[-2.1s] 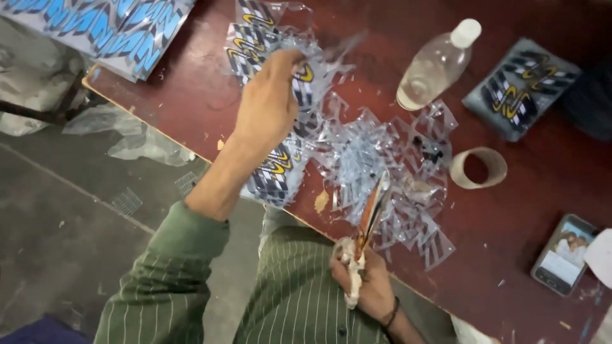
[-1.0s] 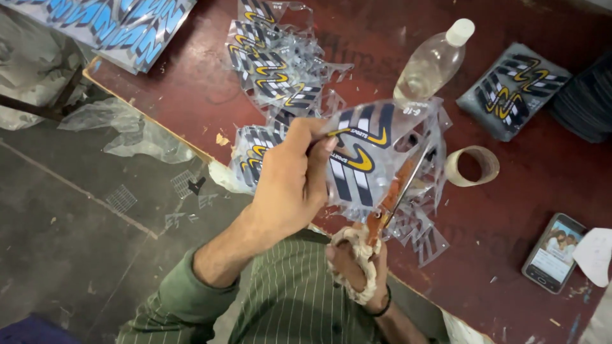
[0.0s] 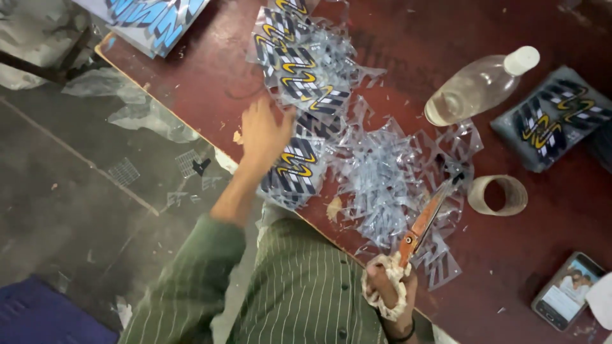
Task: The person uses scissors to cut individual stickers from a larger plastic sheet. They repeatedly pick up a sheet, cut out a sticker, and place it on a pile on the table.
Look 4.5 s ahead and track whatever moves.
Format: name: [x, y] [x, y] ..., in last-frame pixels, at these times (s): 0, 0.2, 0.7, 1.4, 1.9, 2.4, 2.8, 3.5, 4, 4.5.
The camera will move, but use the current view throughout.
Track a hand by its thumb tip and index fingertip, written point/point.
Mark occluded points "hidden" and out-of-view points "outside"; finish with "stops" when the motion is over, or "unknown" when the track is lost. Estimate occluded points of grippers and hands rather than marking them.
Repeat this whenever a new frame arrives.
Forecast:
orange-bladed scissors with cloth-wrapped handles: [409, 240] [423, 248] [376, 224] [360, 221] [372, 216] [389, 218] [417, 221] [404, 241] [377, 235] [367, 214]
clear sticker sheet with navy stripes and yellow swooshes: [298, 75] [311, 64] [365, 60] [411, 144] [433, 168] [395, 198] [298, 155] [308, 165] [308, 165] hidden
clear sticker sheet with navy stripes and yellow swooshes: [323, 97] [323, 97] [323, 97] [323, 97] [323, 97] [323, 97] [323, 97] [326, 65] [328, 101] [381, 138]
left hand: [291, 113]/[273, 102] [308, 79]/[283, 73] [315, 68]/[314, 46] [331, 105]/[321, 89] [348, 143]/[345, 119] [346, 179]/[341, 162] [287, 157]/[273, 142] [294, 67]/[295, 53] [295, 78]/[295, 71] [314, 98]/[313, 90]
right hand: [372, 271]/[376, 269] [384, 272]/[382, 274] [350, 255]/[361, 251] [346, 295]/[326, 244] [342, 251]/[339, 243] [366, 249]/[356, 233] [386, 253]/[383, 247] [378, 269]/[375, 263] [370, 272]/[361, 252] [352, 265]/[334, 229]

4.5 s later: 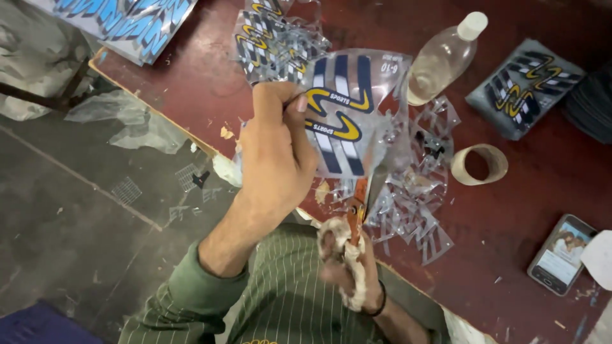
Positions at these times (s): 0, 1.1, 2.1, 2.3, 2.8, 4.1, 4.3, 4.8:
orange-bladed scissors with cloth-wrapped handles: [357, 212] [419, 205] [355, 211] [344, 212] [321, 224] [356, 222] [356, 227] [381, 204]
clear sticker sheet with navy stripes and yellow swooshes: [338, 115] [276, 138] [265, 132] stops
clear sticker sheet with navy stripes and yellow swooshes: [254, 39] [254, 39] [277, 19] [302, 33] [250, 65] [337, 144] [337, 151] [320, 168]
left hand: [295, 100]/[293, 93] [259, 130]/[255, 127] [259, 43]/[250, 29] [280, 62]/[265, 66] [255, 107]/[234, 115] [322, 140]/[302, 133] [328, 151]/[306, 145] [312, 166]/[294, 155]
right hand: [344, 261]/[326, 229] [382, 237]/[385, 236] unknown

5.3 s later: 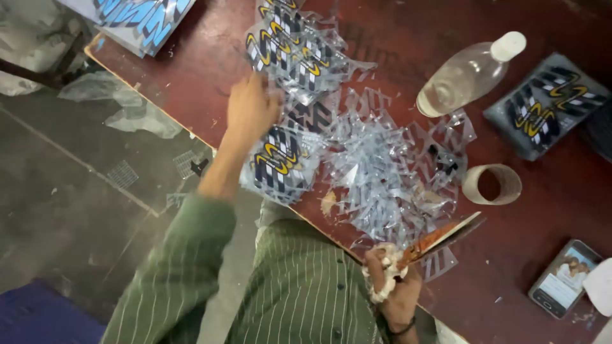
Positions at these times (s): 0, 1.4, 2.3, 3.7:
orange-bladed scissors with cloth-wrapped handles: [413, 253] [364, 187] [358, 212] [406, 238]
clear sticker sheet with navy stripes and yellow swooshes: [281, 37] [346, 118] [356, 133] [289, 160]
left hand: [275, 95]/[262, 80] [324, 140]/[324, 119] [339, 138]/[340, 141] [298, 128]/[271, 108]
right hand: [369, 258]/[371, 258] [337, 216]/[363, 209] [331, 253]/[338, 244] [373, 263]/[373, 274]

